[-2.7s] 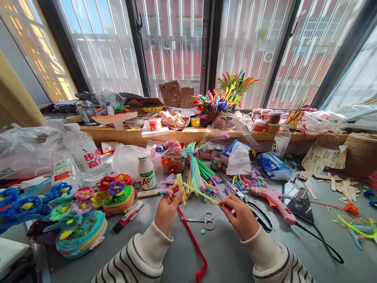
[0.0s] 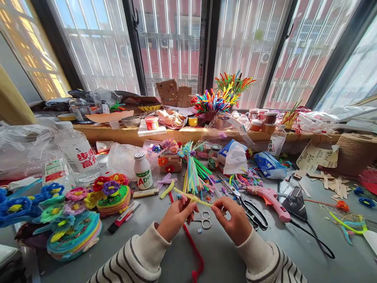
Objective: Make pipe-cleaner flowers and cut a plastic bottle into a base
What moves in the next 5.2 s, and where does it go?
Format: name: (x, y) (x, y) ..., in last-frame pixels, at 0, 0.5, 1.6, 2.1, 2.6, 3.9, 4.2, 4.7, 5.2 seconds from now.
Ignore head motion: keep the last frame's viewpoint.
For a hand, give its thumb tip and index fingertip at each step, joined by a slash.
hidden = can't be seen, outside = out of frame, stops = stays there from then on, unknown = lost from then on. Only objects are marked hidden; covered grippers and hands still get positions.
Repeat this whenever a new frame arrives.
long yellow pipe cleaner: (194, 198) (201, 204) (202, 206) (207, 204) (210, 203) (212, 205) (209, 206) (210, 208) (210, 205)
left hand: (198, 204)/(199, 203) (196, 204)/(193, 219) (200, 226)/(201, 231) (199, 228)/(201, 234) (199, 218)/(202, 215) (191, 214)/(193, 222) (194, 212)/(195, 224) (191, 217)/(194, 222) (189, 216)/(195, 220)
right hand: (214, 207)/(214, 213) (205, 215)/(204, 205) (202, 210)/(197, 209) (204, 205)/(205, 212) (203, 203)/(208, 209) (204, 200)/(206, 206) (201, 204)/(202, 208) (200, 204)/(202, 211) (199, 201)/(202, 208)

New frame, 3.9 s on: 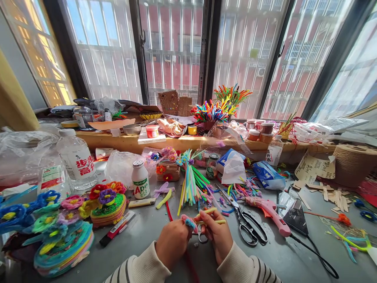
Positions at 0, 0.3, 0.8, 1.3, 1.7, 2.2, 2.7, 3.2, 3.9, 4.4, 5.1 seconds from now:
long yellow pipe cleaner: (209, 217) (207, 218) (208, 220) (207, 217) (196, 210) (198, 212) (197, 210) (196, 212) (199, 215) stops
right hand: (202, 211)/(204, 218) (198, 215)/(199, 220) (198, 215)/(199, 223) (196, 212)/(199, 220) (201, 213)/(194, 207) (198, 213)/(201, 222) (195, 215)/(198, 224) (196, 215)/(197, 225) (201, 217)/(201, 227) (201, 218)/(202, 229) (200, 221)/(195, 224)

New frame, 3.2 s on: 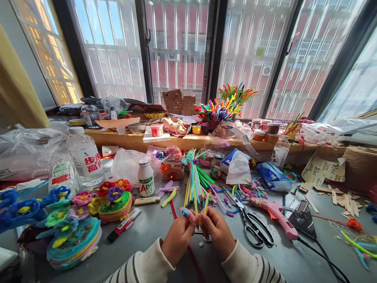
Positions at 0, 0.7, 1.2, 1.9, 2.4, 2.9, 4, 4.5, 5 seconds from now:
bundle of short yellow pipe cleaners: hidden hidden (207, 231) (206, 227) (205, 224) (200, 220) (195, 221) (196, 223) (196, 228)
long yellow pipe cleaner: (201, 211) (205, 214) (208, 214) (205, 213) (214, 215) (212, 211) (205, 222) (204, 223) (202, 227)
left hand: (199, 217)/(195, 228) (207, 227)/(198, 241) (209, 232)/(199, 247) (209, 232)/(205, 249) (206, 229)/(203, 240) (201, 224)/(201, 229) (198, 223)/(198, 226) (194, 227)/(196, 233) (201, 225)/(193, 236)
right hand: (202, 214)/(203, 224) (208, 216)/(207, 226) (207, 217)/(208, 228) (206, 220)/(200, 223) (213, 210)/(208, 217) (215, 210)/(216, 201) (206, 221)/(203, 229) (202, 224)/(202, 232) (204, 230)/(202, 232)

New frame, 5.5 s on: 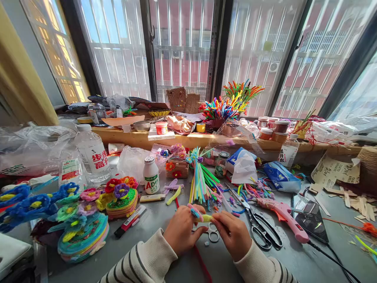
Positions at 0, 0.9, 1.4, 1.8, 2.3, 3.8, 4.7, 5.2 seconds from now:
bundle of short yellow pipe cleaners: (201, 218) (203, 226) (202, 224) (185, 243) (196, 211) (189, 199) (201, 197) (206, 204)
long yellow pipe cleaner: (209, 219) (209, 226) (209, 224) (206, 242) (211, 220) (203, 219) (205, 220) (207, 224)
left hand: (208, 228)/(205, 220) (197, 223)/(207, 226) (205, 227)/(203, 239) (205, 241)/(198, 252) (208, 226)/(211, 211) (199, 206)/(197, 209) (208, 219)/(202, 211) (212, 225)/(206, 217)
right hand: (214, 221)/(210, 222) (210, 226)/(207, 231) (212, 226)/(208, 229) (211, 244)/(205, 247) (216, 222)/(211, 232) (210, 220)/(207, 227) (220, 209)/(218, 214) (217, 211)/(214, 219)

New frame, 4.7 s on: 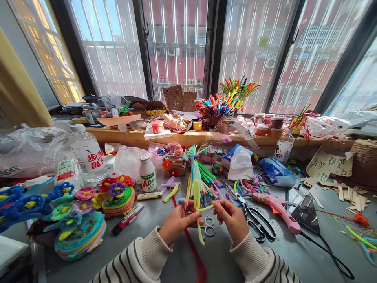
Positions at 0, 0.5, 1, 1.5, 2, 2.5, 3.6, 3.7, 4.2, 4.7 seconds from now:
bundle of short yellow pipe cleaners: (197, 193) (201, 200) (201, 204) (201, 207) (207, 203) (212, 203) stops
long yellow pipe cleaner: (200, 215) (202, 219) (204, 218) (206, 214) (212, 212) (209, 218) (199, 214) stops
left hand: (203, 214)/(198, 207) (206, 220)/(201, 212) (208, 221)/(205, 226) (210, 229)/(201, 240) (207, 224)/(207, 228) (202, 216)/(197, 209) (202, 216)/(202, 215) (202, 215)/(201, 215) (201, 209)/(195, 213) (202, 210)/(196, 216)
right hand: (215, 204)/(213, 209) (211, 206)/(209, 214) (209, 209)/(208, 220) (203, 216)/(205, 228) (204, 215)/(207, 222) (206, 212)/(210, 223) (210, 207)/(207, 218) (210, 208)/(207, 219) unknown

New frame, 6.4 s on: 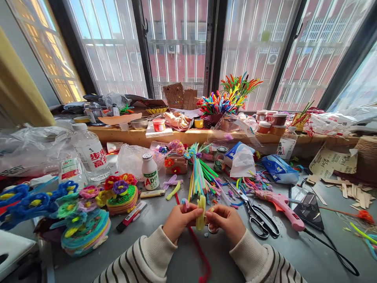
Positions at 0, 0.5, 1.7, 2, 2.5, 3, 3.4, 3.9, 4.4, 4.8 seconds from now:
bundle of short yellow pipe cleaners: (201, 212) (204, 217) (204, 208) (209, 197) (207, 198) (206, 205) (204, 201) (196, 200) stops
long yellow pipe cleaner: (205, 216) (207, 217) (218, 212) (214, 206) (215, 189) (213, 195) (208, 204) (203, 198) (199, 203) (197, 205)
left hand: (205, 211)/(201, 215) (208, 216)/(209, 220) (209, 207)/(208, 212) (214, 199)/(215, 202) (211, 196)/(214, 203) (209, 198)/(209, 205) (206, 197)/(206, 199) (203, 191)/(205, 202) (198, 188)/(196, 198) (198, 189)/(197, 198)
right hand: (208, 213)/(209, 218) (205, 217)/(211, 224) (214, 210)/(217, 213) (216, 203)/(218, 208) (211, 205)/(206, 213) (217, 199)/(215, 200) (212, 208)/(206, 206) (207, 211)/(204, 214) (202, 208)/(199, 212) (201, 210)/(199, 217)

